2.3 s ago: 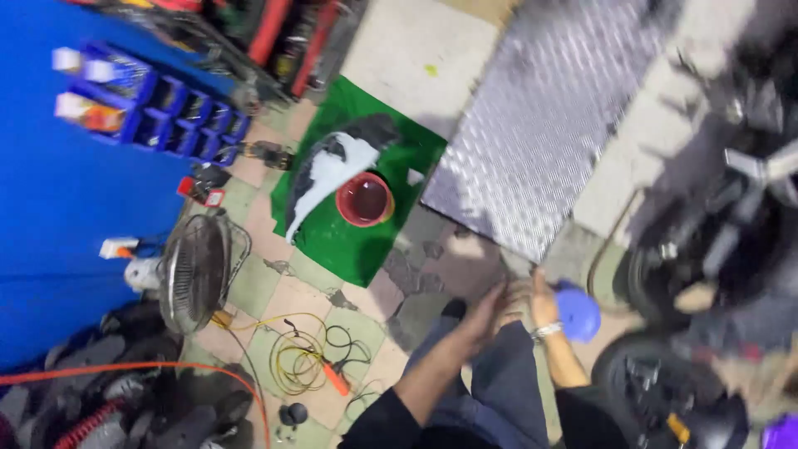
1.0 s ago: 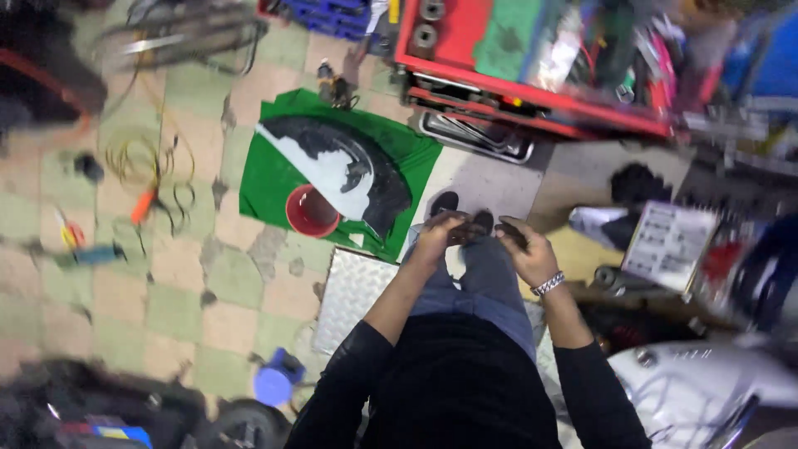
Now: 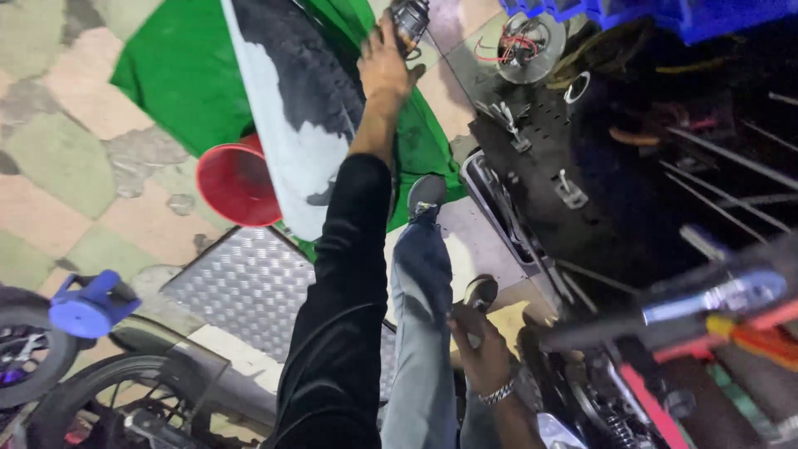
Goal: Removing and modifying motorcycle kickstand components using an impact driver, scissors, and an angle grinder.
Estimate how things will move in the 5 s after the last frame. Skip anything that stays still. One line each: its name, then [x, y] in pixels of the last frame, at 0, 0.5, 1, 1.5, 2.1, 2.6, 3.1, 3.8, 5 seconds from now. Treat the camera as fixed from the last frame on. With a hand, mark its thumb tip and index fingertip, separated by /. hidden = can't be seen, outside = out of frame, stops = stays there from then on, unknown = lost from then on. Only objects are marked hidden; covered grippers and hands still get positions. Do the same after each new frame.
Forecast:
orange and black impact driver: [409, 22] [442, 276] outside outside outside outside outside outside outside
black deep socket: hidden hidden hidden hidden hidden hidden hidden [705, 382] outside
green socket case: [782, 372] [782, 372] [782, 372] [782, 372] [782, 372] [782, 372] outside outside outside
left hand: [416, 65]/[381, 13] [453, 303]/[403, 264] outside outside outside outside [719, 358]/[708, 307] [736, 404]/[711, 362] outside
right hand: [452, 322]/[453, 309] [449, 380]/[479, 327] outside outside outside outside outside outside outside

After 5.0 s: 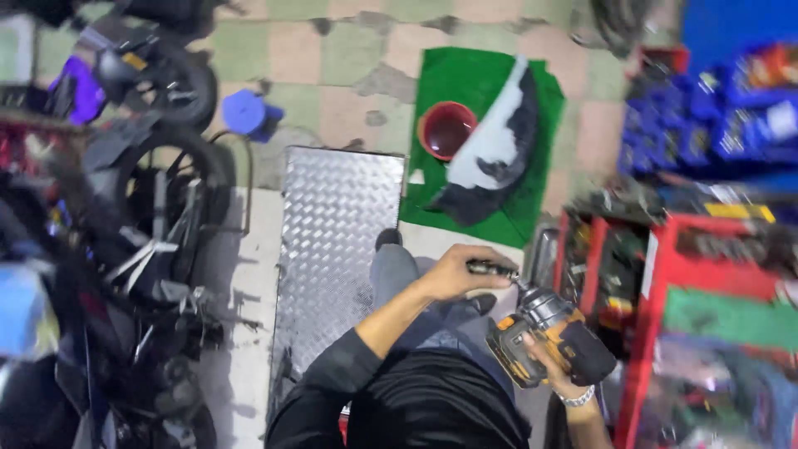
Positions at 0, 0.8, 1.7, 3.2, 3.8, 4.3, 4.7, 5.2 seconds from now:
orange and black impact driver: [556, 337] outside outside outside outside outside outside outside
black deep socket: [490, 268] [156, 8] outside outside outside outside outside outside
left hand: [508, 286]/[514, 269] [156, 0]/[172, 8] outside outside outside outside outside outside
right hand: [525, 338]/[535, 336] [306, 61]/[297, 43] outside outside outside outside outside outside

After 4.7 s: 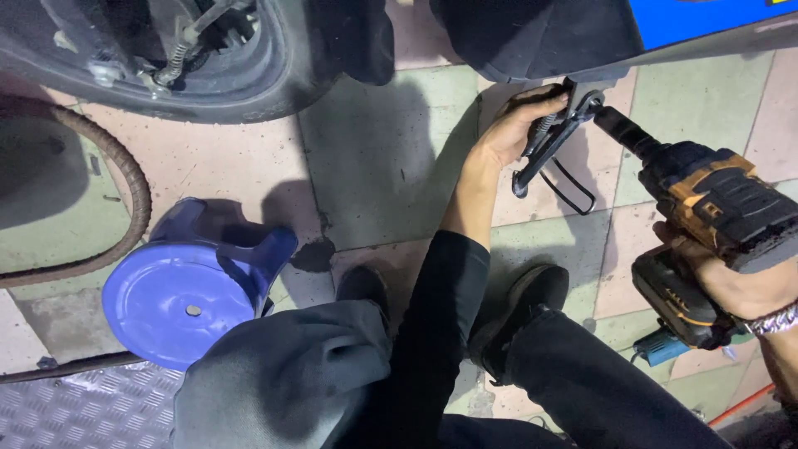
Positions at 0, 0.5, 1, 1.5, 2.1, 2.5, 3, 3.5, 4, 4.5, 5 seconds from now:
orange and black impact driver: [716, 218] [716, 222] [613, 186] [624, 189] [643, 212] stops
black deep socket: [620, 127] [623, 130] [584, 124] [577, 114] [597, 128] stops
black kickstand with spring: [552, 143] [554, 140] [563, 148] [529, 127] [531, 132] [587, 141] [575, 129] [577, 141] [555, 145] [568, 141] [583, 125]
left hand: [567, 103]/[572, 90] [555, 114]/[557, 91] [574, 118]/[553, 135] [556, 113]/[511, 111] [537, 143]/[509, 120] [569, 105]/[567, 100] [552, 113]/[548, 115] [549, 122]/[544, 116] [534, 119]/[524, 116] [557, 124]/[539, 115] [562, 109]/[547, 112]
right hand: [669, 231]/[673, 203] [666, 238]/[669, 213] [605, 213]/[621, 188] [598, 209]/[606, 161] [603, 179]/[613, 136] [567, 146]/[551, 142] [565, 155]/[558, 145] [572, 165]/[570, 150] [562, 170]/[550, 154] [525, 148]/[546, 143] [538, 135]/[546, 138]

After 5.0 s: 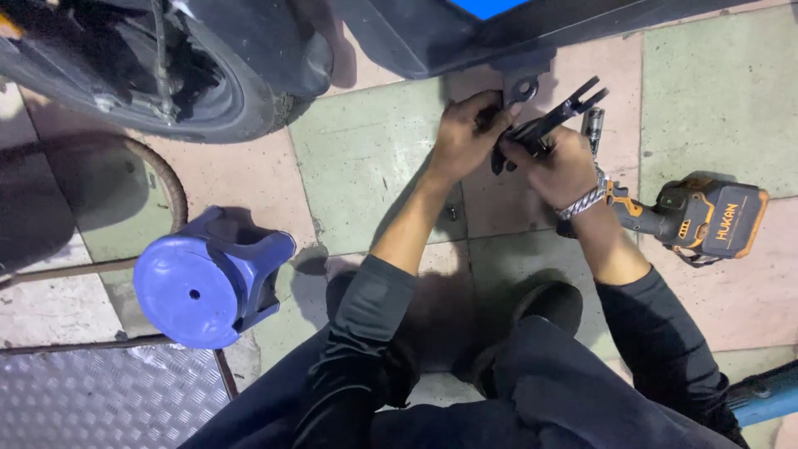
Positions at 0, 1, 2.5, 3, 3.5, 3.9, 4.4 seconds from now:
black kickstand with spring: [544, 125] [651, 274] [718, 408] [705, 390] [740, 424] [739, 435] outside
red and yellow handled scissors: hidden hidden hidden [738, 372] [723, 444] outside outside
left hand: [516, 110]/[507, 115] [670, 269]/[632, 253] [749, 393]/[735, 406] [706, 383]/[708, 387] [751, 423]/[754, 409] [750, 426]/[738, 431] outside
right hand: [506, 140]/[515, 143] [585, 298]/[594, 267] outside [752, 379]/[732, 389] unknown

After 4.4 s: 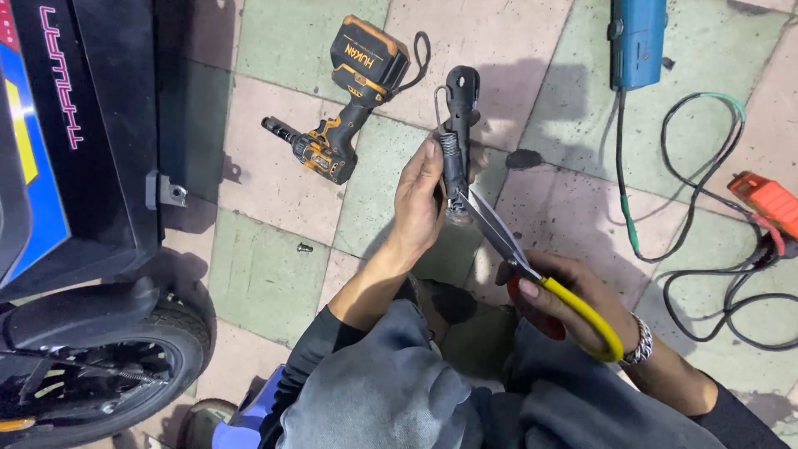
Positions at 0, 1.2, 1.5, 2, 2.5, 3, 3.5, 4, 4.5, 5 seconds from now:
black kickstand with spring: [458, 141] [437, 136] [427, 160] [420, 152] [435, 157] [417, 157] [413, 159] [439, 165] [454, 164] [459, 165]
red and yellow handled scissors: [530, 277] [501, 274] [502, 272] [496, 280] [495, 275] [492, 276] [492, 271] [536, 200] stops
left hand: [430, 146]/[466, 126] [423, 158]/[447, 146] [423, 148]/[449, 153] [390, 147]/[431, 157] [414, 147]/[445, 169] [403, 149]/[432, 165] [398, 144]/[425, 165] [424, 148]/[444, 144] [457, 167]/[446, 140] [470, 177]/[456, 144]
right hand: [522, 277]/[501, 264] [484, 261]/[477, 284] [478, 273]/[470, 274] [497, 287]/[468, 293] [486, 284]/[469, 286] [492, 269]/[463, 291] [478, 271]/[470, 280] [524, 216]/[542, 188] [496, 183]/[493, 178] [491, 205]/[488, 197]

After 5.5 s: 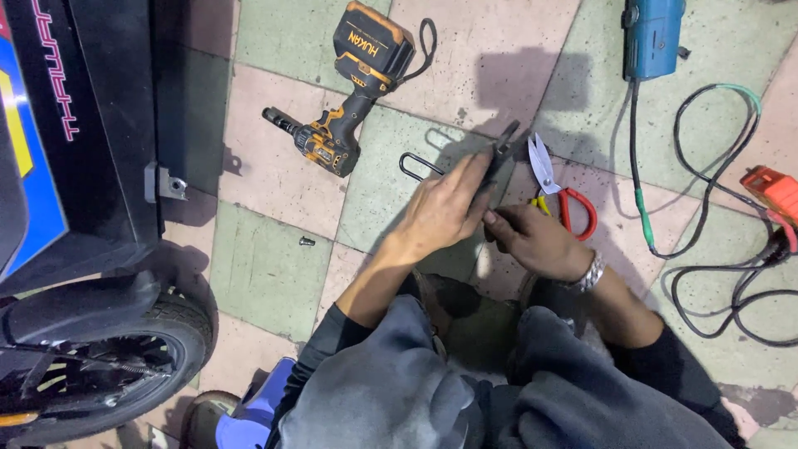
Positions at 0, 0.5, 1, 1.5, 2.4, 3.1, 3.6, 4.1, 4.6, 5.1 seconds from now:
black kickstand with spring: [490, 172] [494, 178] [476, 176] [432, 175] hidden hidden hidden hidden hidden hidden
red and yellow handled scissors: [554, 191] [554, 191] [554, 191] [546, 190] [545, 208] stops
left hand: [491, 190]/[491, 153] [497, 173]/[496, 171] [475, 154]/[489, 174] [430, 158]/[429, 157] unknown
right hand: [485, 215]/[492, 240] [508, 237]/[496, 224] [499, 220]/[490, 218] [536, 224]/[574, 195] unknown

